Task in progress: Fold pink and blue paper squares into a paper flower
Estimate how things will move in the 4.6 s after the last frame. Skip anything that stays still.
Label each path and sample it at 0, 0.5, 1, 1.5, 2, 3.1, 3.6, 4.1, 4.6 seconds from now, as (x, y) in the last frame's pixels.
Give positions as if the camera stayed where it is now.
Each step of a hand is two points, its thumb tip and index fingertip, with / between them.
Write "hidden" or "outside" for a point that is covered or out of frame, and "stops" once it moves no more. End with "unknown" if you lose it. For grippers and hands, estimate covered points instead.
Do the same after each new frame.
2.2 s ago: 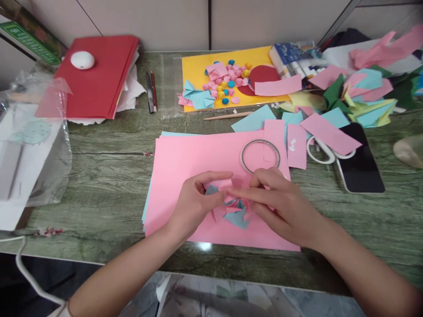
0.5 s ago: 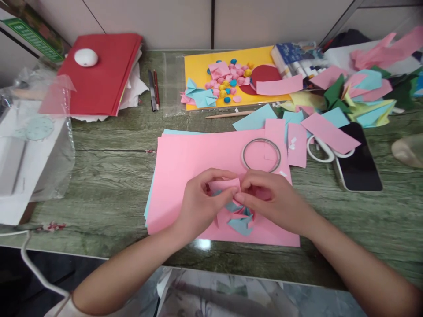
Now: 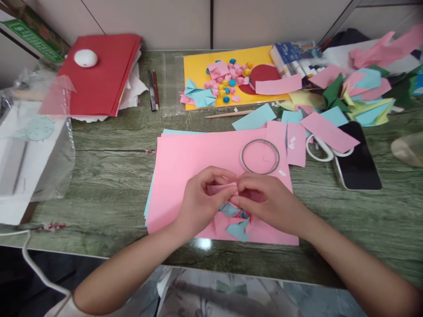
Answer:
pink and blue origami flower: (233, 211) (233, 211) (236, 208) (242, 204) (241, 200) (236, 199) stops
left hand: (236, 189)/(234, 181) (233, 188)/(235, 181) (234, 189)/(235, 180) (233, 189)/(239, 188) (236, 190)/(239, 184) (232, 190)/(228, 177) stops
right hand: (234, 198)/(246, 207) (235, 195)/(245, 207) (238, 196)/(249, 208) (243, 189)/(249, 196) (244, 191)/(246, 192) stops

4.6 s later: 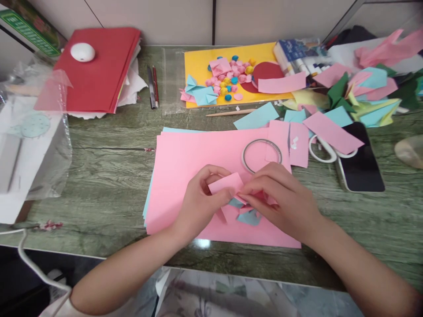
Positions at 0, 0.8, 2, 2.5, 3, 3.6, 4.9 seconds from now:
pink and blue origami flower: (238, 200) (238, 201) (243, 209) (246, 207) (241, 185) (238, 184) (239, 182)
left hand: (234, 189)/(230, 180) (234, 191)/(229, 182) (228, 188)/(239, 186) (229, 184)/(236, 180) (218, 170)/(219, 164) (216, 170)/(218, 166) (222, 182)/(231, 170)
right hand: (245, 191)/(248, 197) (245, 193)/(249, 196) (314, 139)/(318, 139) (318, 140)/(313, 137) unknown

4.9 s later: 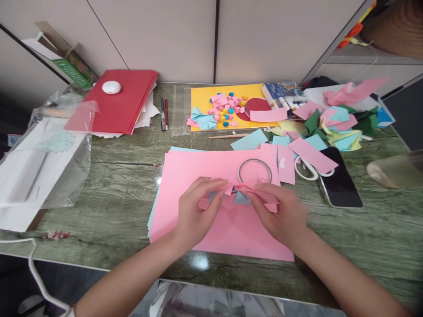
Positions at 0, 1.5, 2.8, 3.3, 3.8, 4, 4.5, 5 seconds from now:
pink and blue origami flower: (235, 195) (235, 205) (237, 195) (232, 195) stops
left hand: (221, 194)/(228, 184) (223, 197)/(234, 189) (218, 182)/(226, 184) (228, 190)/(223, 182) (229, 189)/(217, 175) (228, 189)/(195, 161) (230, 187)/(222, 177) (230, 187)/(224, 177)
right hand: (249, 194)/(247, 187) (245, 189)/(243, 190) (254, 191)/(249, 190) (250, 190)/(247, 187) (251, 187)/(248, 186) (251, 188)/(249, 186) (248, 186)/(246, 184) (247, 187)/(244, 184)

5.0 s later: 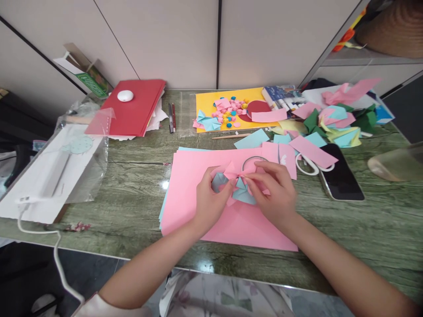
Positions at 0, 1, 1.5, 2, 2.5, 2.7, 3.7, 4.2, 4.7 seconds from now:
pink and blue origami flower: (237, 184) (239, 191) (234, 191) (232, 193) (232, 194) (233, 193) (234, 185) (237, 190) (235, 187)
left hand: (234, 179)/(229, 170) (237, 186)/(226, 160) (230, 181)/(228, 182) (230, 189)/(230, 186) (229, 185)/(227, 185) (229, 184)/(229, 185) (228, 182)/(228, 179) (231, 186)/(234, 179) (230, 181)/(228, 181)
right hand: (250, 180)/(247, 176) (247, 178)/(250, 182) (245, 180)/(251, 182) (247, 184)/(250, 186) (243, 186)/(249, 189) (244, 186)/(246, 188) (252, 190)/(244, 182) (254, 190)/(244, 186) (255, 185)/(248, 179)

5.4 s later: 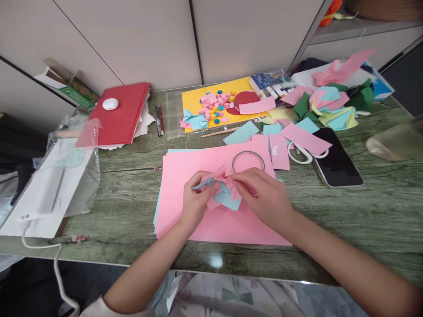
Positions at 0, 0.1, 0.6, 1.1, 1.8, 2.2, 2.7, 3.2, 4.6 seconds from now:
pink and blue origami flower: (223, 188) (223, 188) (221, 191) (221, 189) (220, 188) (220, 189) (223, 192) (221, 191) (223, 201)
left hand: (221, 184)/(217, 178) (221, 185)/(216, 178) (218, 179)/(216, 180) (218, 178)/(214, 182) (216, 178)/(210, 184) (218, 179)/(213, 184) (220, 180)/(217, 185) (219, 187)/(219, 182) (222, 187)/(221, 197)
right hand: (240, 182)/(231, 182) (240, 184)/(230, 185) (238, 183)/(230, 183) (235, 185)/(229, 179) (234, 182)/(230, 176) (235, 183)/(230, 179) (235, 183)/(232, 179) (240, 188)/(231, 187) (234, 191)/(226, 190)

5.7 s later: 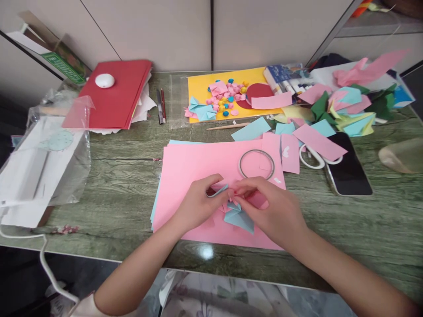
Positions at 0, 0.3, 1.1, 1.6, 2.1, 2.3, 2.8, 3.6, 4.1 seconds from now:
pink and blue origami flower: (235, 207) (236, 204) (233, 199) (233, 197) (234, 201) (235, 200) (237, 199) (230, 204) (236, 208)
left hand: (231, 190)/(221, 197) (237, 193)/(228, 199) (233, 191)/(233, 190) (232, 190)/(237, 188) (234, 189)/(237, 192) (233, 190)/(236, 193) (233, 191)/(232, 192) (225, 208)/(233, 200) (227, 211)/(233, 210)
right hand: (240, 196)/(236, 187) (243, 193)/(237, 188) (245, 193)/(244, 189) (246, 193)/(246, 188) (244, 189)/(241, 188) (242, 187)/(241, 186) (245, 188)/(241, 186) (255, 202)/(247, 199) (251, 199)/(245, 195)

